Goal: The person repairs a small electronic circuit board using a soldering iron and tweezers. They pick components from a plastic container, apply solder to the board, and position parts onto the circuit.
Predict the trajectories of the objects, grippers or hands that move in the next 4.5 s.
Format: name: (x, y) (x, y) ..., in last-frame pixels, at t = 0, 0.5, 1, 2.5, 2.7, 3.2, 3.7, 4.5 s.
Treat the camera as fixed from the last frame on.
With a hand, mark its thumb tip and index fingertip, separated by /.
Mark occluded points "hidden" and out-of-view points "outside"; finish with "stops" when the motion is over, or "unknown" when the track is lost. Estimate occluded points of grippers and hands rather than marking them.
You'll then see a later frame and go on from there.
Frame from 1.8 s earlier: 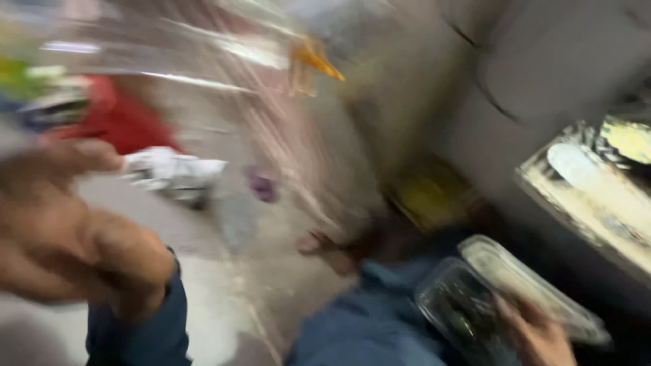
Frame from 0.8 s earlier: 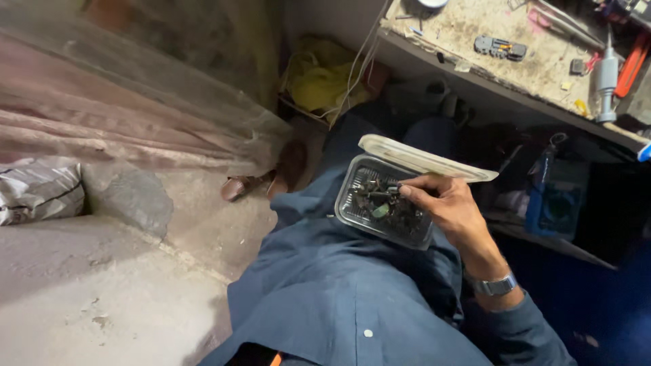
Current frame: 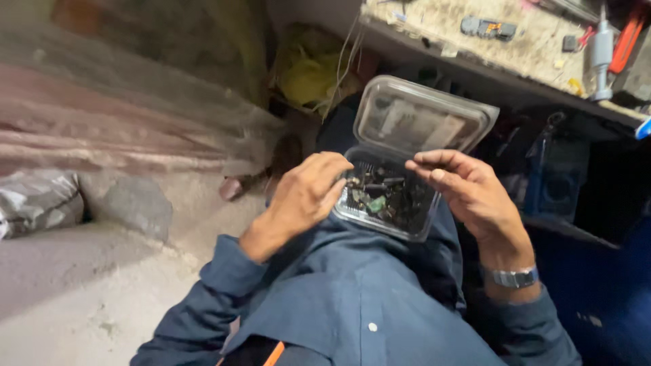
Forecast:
clear plastic container with hinged lid: (392, 185) (392, 191) (392, 196) (394, 196) (397, 195) (397, 194) (396, 192) (408, 184)
small black square component: hidden hidden (420, 182) (409, 168) (412, 166) (416, 170) (416, 171) (522, 52)
left hand: (341, 190)/(347, 174) (350, 200)/(372, 179) (379, 188)/(385, 165) (396, 173)/(401, 173) (397, 175)/(403, 179) (402, 178)/(405, 170) (406, 180)/(407, 173) (459, 66)/(467, 48)
right hand: (435, 177)/(423, 163) (427, 183)/(409, 167) (424, 188)/(409, 172) (416, 185)/(408, 172) (417, 180)/(412, 164) (426, 179)/(413, 190) (425, 182)/(412, 192) (509, 74)/(530, 37)

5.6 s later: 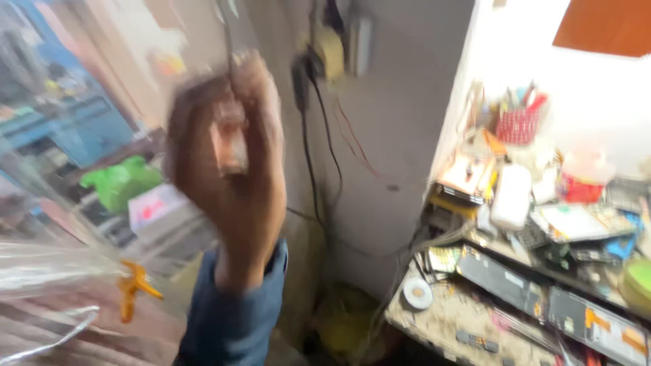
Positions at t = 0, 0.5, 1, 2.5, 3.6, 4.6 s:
blue-handled soldering iron: hidden hidden hidden (486, 261) (428, 251) (437, 251)
metal tweezers: (524, 330) (524, 330) (524, 330) (524, 330) (319, 131) (350, 214)

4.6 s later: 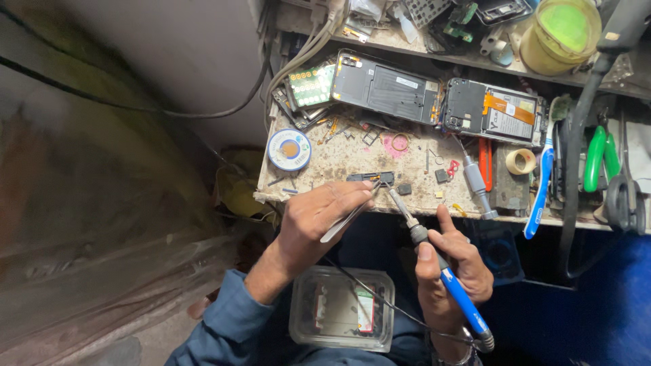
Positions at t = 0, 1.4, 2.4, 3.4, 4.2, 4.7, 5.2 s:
blue-handled soldering iron: (442, 269) (436, 266) (440, 264) (466, 280) (474, 276) (469, 239) (481, 218)
right hand: (426, 243)/(432, 236) (417, 240)/(423, 231) (421, 240)/(428, 232) (453, 256)/(462, 245) (459, 251)/(472, 240) (447, 215)/(451, 203) (458, 197)/(458, 189)

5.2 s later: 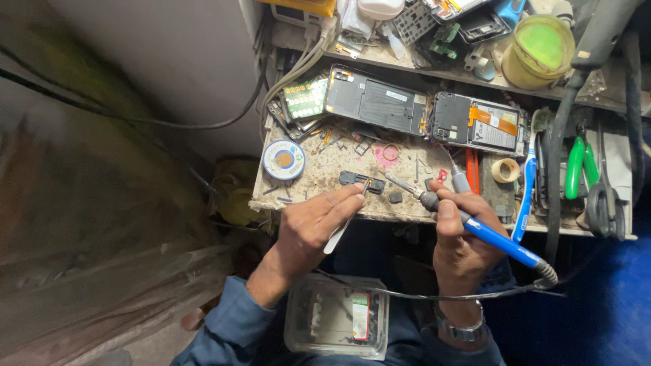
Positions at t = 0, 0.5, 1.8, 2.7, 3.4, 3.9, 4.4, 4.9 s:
blue-handled soldering iron: (468, 223) (467, 211) stops
right hand: (446, 203)/(446, 196) (446, 191)/(440, 189) stops

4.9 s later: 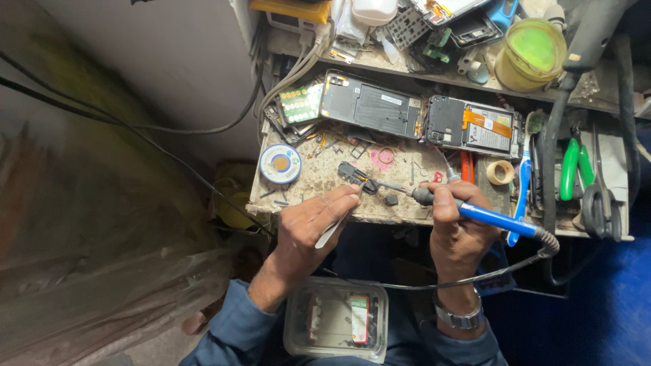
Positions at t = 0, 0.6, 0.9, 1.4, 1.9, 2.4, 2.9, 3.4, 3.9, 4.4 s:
blue-handled soldering iron: (462, 209) (463, 210) (465, 209) (465, 209) (462, 208) (461, 206) (464, 201) (466, 192) stops
right hand: (440, 191)/(435, 190) (441, 192)/(436, 191) (444, 191)/(440, 192) (446, 190)/(439, 191) (442, 189)/(435, 192) (440, 188)/(433, 189) (445, 184)/(436, 184) (446, 177)/(437, 177) stops

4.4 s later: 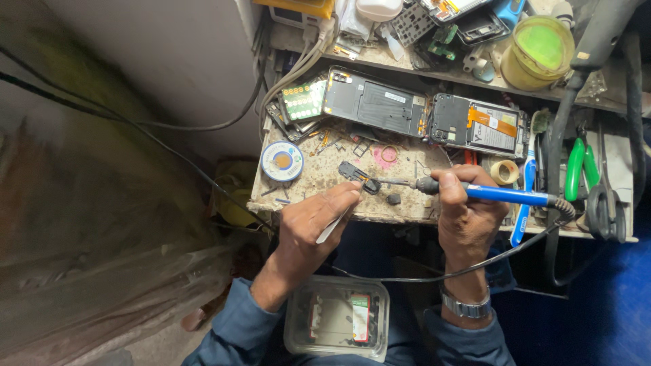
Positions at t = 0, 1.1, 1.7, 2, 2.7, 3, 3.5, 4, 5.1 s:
blue-handled soldering iron: (469, 190) (468, 192) (469, 191) (441, 215) (388, 191) (391, 194) (429, 189) (464, 218) (454, 228)
metal tweezers: (338, 217) (337, 216) (333, 208) (328, 198) (321, 191) (322, 192) (309, 201) (327, 164) hidden
narrow black circuit board module: (359, 177) (357, 174) (355, 173) (356, 173) (351, 174) (352, 178) (356, 183) (356, 183) (373, 165)
small black square component: hidden hidden (368, 183) (368, 181) (362, 180) (363, 184) (370, 187) (412, 187) (412, 187)
left hand: (352, 201)/(352, 192) (353, 198)/(353, 189) (353, 192)/(349, 182) (351, 189)/(344, 180) (344, 182)/(338, 173) (344, 184)/(340, 175) (341, 193)/(339, 181) (305, 186)/(307, 171) (367, 185)/(360, 169)
right hand: (447, 175)/(438, 176) (448, 176)/(439, 177) (449, 174)/(442, 171) (409, 200)/(418, 179) (366, 185)/(378, 173) (373, 183)/(384, 174) (410, 178)/(426, 173) (433, 202)/(452, 203) (423, 217)/(444, 218)

